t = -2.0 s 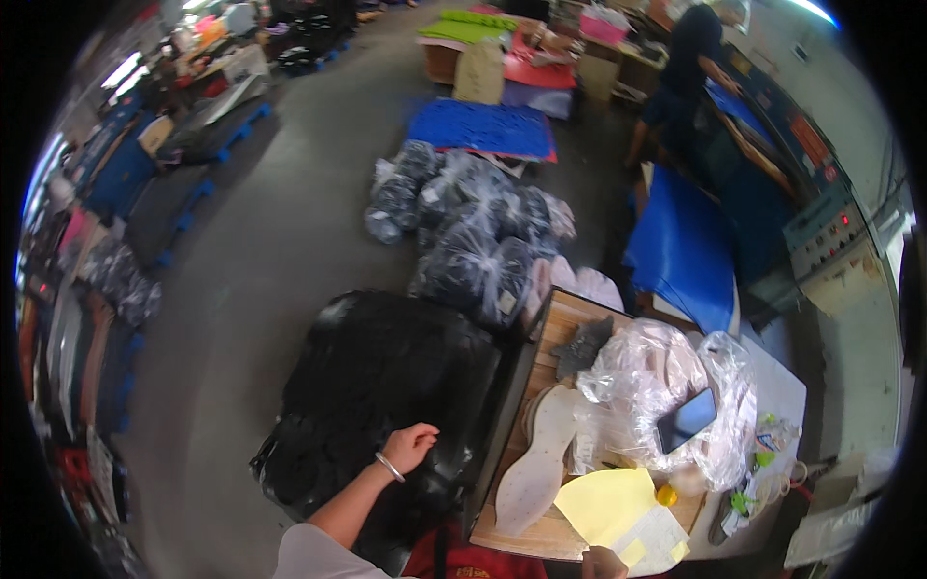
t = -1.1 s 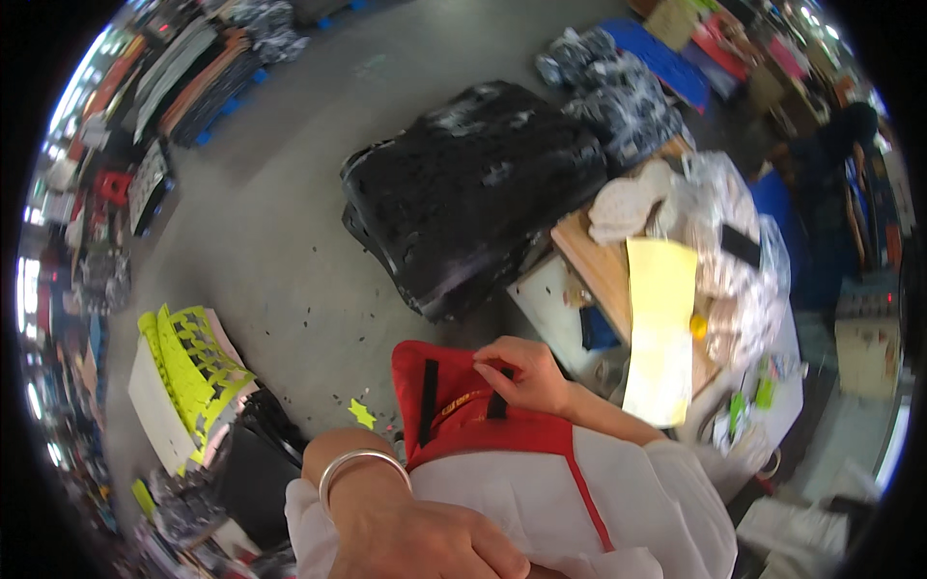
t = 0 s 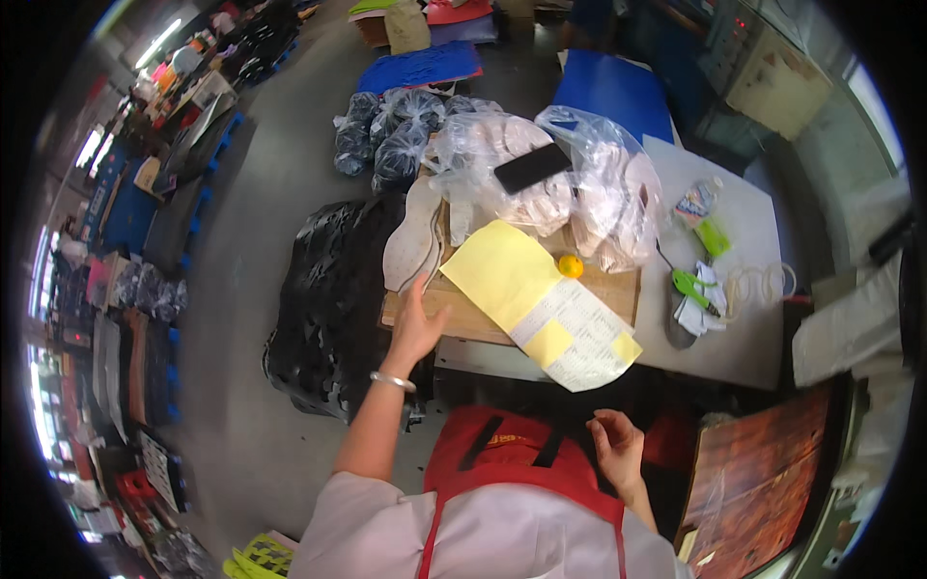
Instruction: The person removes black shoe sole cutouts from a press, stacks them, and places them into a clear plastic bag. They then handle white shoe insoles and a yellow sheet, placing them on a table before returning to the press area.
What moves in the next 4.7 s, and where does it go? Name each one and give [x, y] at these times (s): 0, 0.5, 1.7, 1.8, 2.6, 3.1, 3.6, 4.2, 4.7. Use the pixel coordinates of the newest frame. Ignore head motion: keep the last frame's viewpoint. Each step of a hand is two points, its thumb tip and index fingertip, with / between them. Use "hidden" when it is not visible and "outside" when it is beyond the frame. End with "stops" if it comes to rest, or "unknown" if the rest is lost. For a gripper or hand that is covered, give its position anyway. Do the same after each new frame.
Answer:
white dotted shoe insole: [413, 233] [427, 225] [472, 296] [474, 295] hidden hidden hidden hidden hidden
white dotted shoe insole: [433, 249] [433, 249] [433, 249] [433, 249] [478, 304] [469, 301] stops
left hand: [448, 309]/[425, 273] [443, 268]/[414, 231] [477, 312]/[471, 275] [475, 296]/[463, 258] [479, 341]/[484, 297] [462, 283]/[440, 245] [469, 287]/[446, 251] stops
right hand: [592, 423]/[595, 414] [568, 404]/[575, 396] [514, 371]/[520, 358] [515, 371]/[521, 359] [531, 365]/[535, 359] [512, 375]/[517, 364] [500, 366]/[505, 359] [479, 314]/[484, 295] [475, 304]/[481, 280]

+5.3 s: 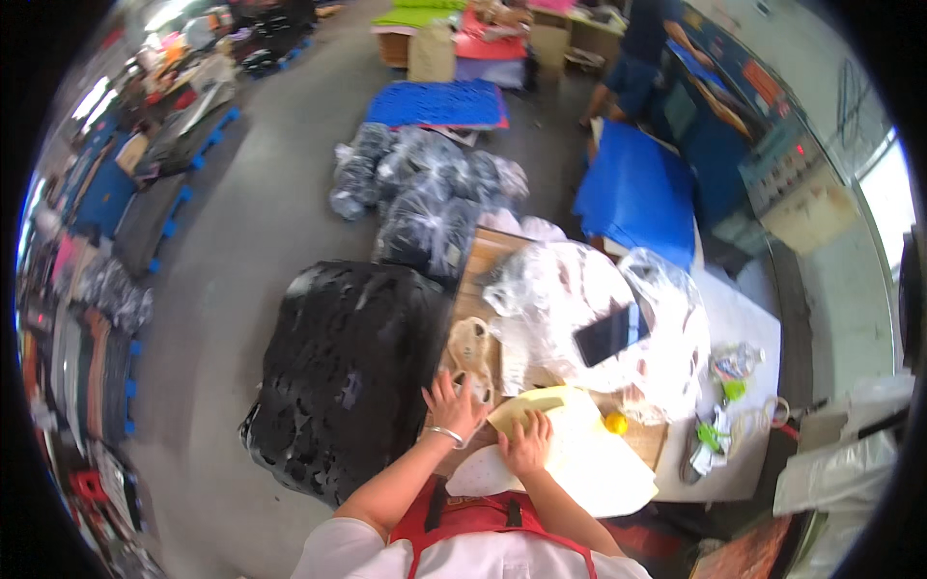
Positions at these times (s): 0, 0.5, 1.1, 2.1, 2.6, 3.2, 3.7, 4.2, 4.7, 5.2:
star-shaped metal cutting die: [495, 272] [495, 272] [495, 272] [463, 286] [411, 335] [400, 377] [383, 422] [408, 507] [416, 545] [414, 551]
clear plastic bag of pale pink cutouts: [562, 311] [589, 312] [581, 314] stops
black smartphone: [610, 334] [628, 316] [612, 333] stops
left hand: [488, 407]/[467, 374] [643, 339]/[648, 318] [519, 327]/[516, 296] [433, 275]/[468, 279] [386, 342]/[422, 341] [410, 417]/[366, 371] [394, 450]/[346, 417] [411, 517]/[363, 507] [418, 546]/[372, 545] [421, 550]/[365, 550]
right hand: [502, 436]/[515, 422] [495, 448]/[510, 421] [497, 444]/[511, 433] [501, 437]/[516, 425] [507, 434]/[518, 423] [511, 430]/[521, 419] [512, 424]/[523, 413] [571, 540]/[577, 534] [540, 559]/[550, 548] [535, 567]/[543, 555]

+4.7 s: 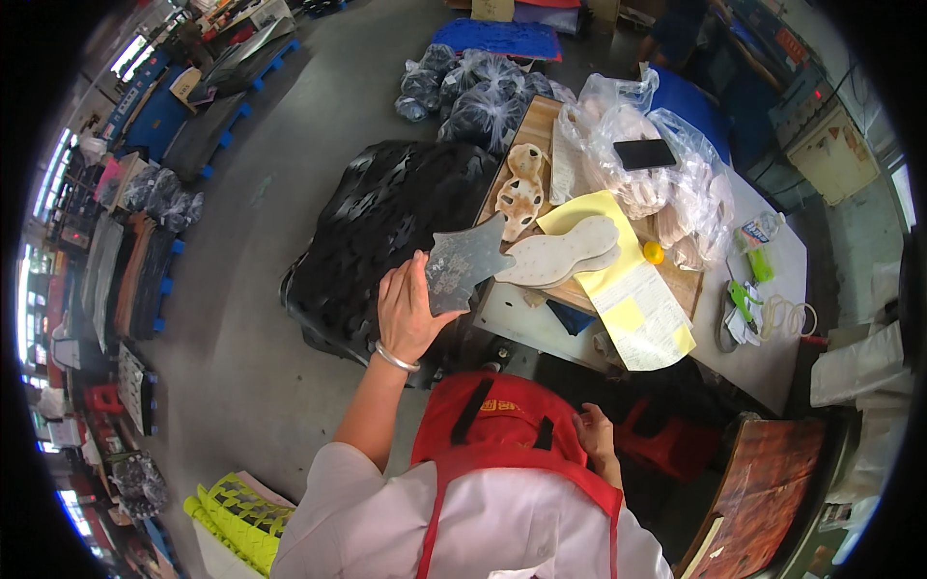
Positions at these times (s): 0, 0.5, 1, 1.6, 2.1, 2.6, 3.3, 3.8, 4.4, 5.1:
star-shaped metal cutting die: [465, 263] [462, 268] [463, 268] [464, 267] [450, 261] [431, 274] [439, 275] [470, 321] [473, 308] [431, 318]
right hand: [573, 417]/[584, 406] [566, 430]/[575, 417] [555, 433]/[568, 421] [552, 433]/[566, 418] [554, 434]/[568, 420] [552, 434]/[565, 420] [553, 431]/[565, 420] [542, 421]/[556, 409] [553, 433]/[563, 422] [551, 404]/[559, 396]

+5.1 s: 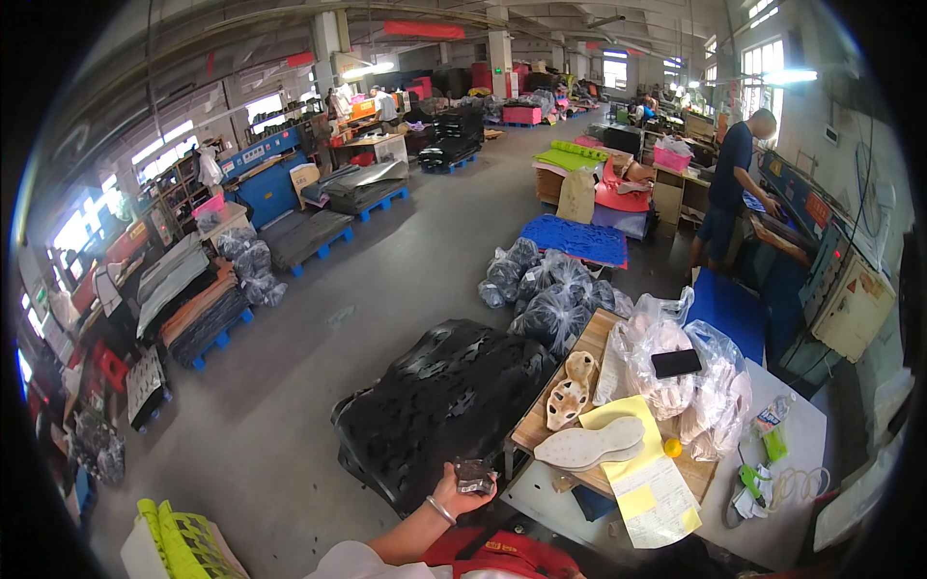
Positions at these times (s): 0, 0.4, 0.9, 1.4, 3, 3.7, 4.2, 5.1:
star-shaped metal cutting die: [472, 475] [477, 481] [470, 478] [472, 484] [524, 525] [489, 533] [531, 484] [531, 484]
left hand: [443, 464]/[483, 461] [450, 470]/[485, 469] [439, 469]/[478, 465] [442, 469]/[481, 470] [510, 496]/[532, 519] [496, 516]/[491, 531] [469, 547]/[458, 542] [476, 578]/[459, 568]

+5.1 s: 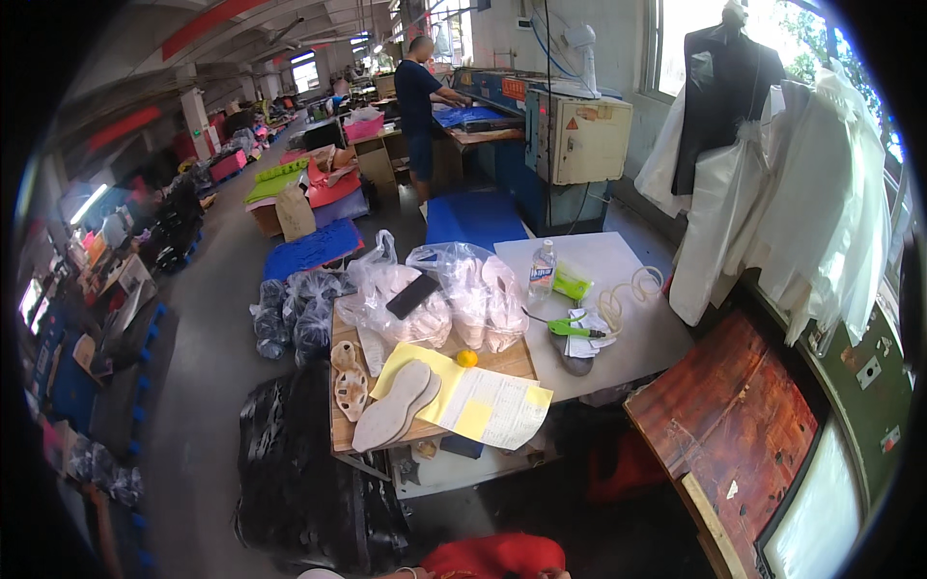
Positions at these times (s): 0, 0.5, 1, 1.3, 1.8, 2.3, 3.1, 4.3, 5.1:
beige perforated shoe-shaped cutting die: [348, 381] [348, 381] [348, 381] [348, 381] [348, 381] [355, 378] [343, 380] [474, 437] [525, 471]
left hand: [448, 568]/[431, 572] [438, 556]/[430, 560] [436, 555]/[433, 558] [429, 551]/[426, 552] [402, 459]/[403, 454] [385, 408]/[354, 391] [361, 402]/[342, 386] [464, 477]/[461, 435] [395, 448]/[387, 407]
right hand: [535, 573]/[542, 569] [543, 558]/[546, 555] [546, 552]/[550, 549] [545, 553]/[550, 550] [533, 527]/[538, 524] [518, 498]/[523, 496] [523, 512]/[532, 512] [506, 416]/[479, 426] [575, 464]/[538, 453]

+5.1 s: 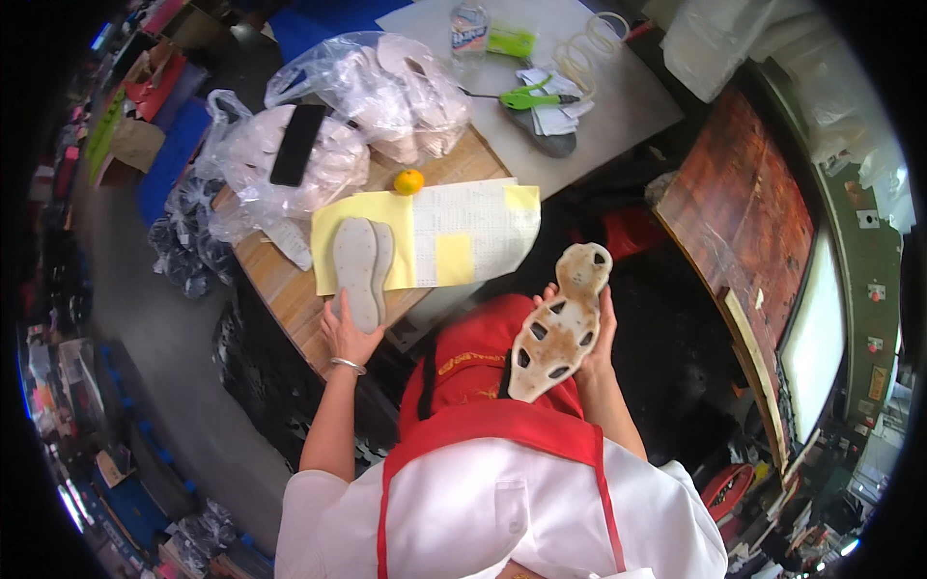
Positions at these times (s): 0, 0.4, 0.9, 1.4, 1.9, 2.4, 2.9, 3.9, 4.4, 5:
white dotted shoe insole: [378, 275] [378, 275] [378, 275] [378, 275] [378, 275] [362, 293] [341, 294] [317, 271] stops
white dotted shoe insole: [358, 274] [348, 318] [346, 288] [363, 286] [298, 309] [334, 277] stops
beige perforated shoe-shaped cutting die: [562, 324] [568, 336] [512, 323] [511, 331] [528, 344] [514, 334] [534, 338] [595, 412] [631, 415] [681, 347]
left hand: [380, 328]/[342, 290] [362, 339]/[340, 311] [374, 346]/[327, 309] [382, 346]/[349, 306] [326, 343]/[290, 324] [386, 328]/[353, 290] [367, 326]/[330, 296] [456, 270]/[445, 234] [543, 114]/[503, 81] [532, 94]/[493, 67]
right hand: [608, 287]/[560, 284] [615, 300]/[569, 298] [563, 275]/[512, 289] [559, 288]/[511, 298] [579, 306]/[537, 310] [565, 294]/[517, 298] [575, 313]/[538, 311] [623, 405]/[603, 390] [647, 426]/[635, 404] [697, 360]/[677, 342]

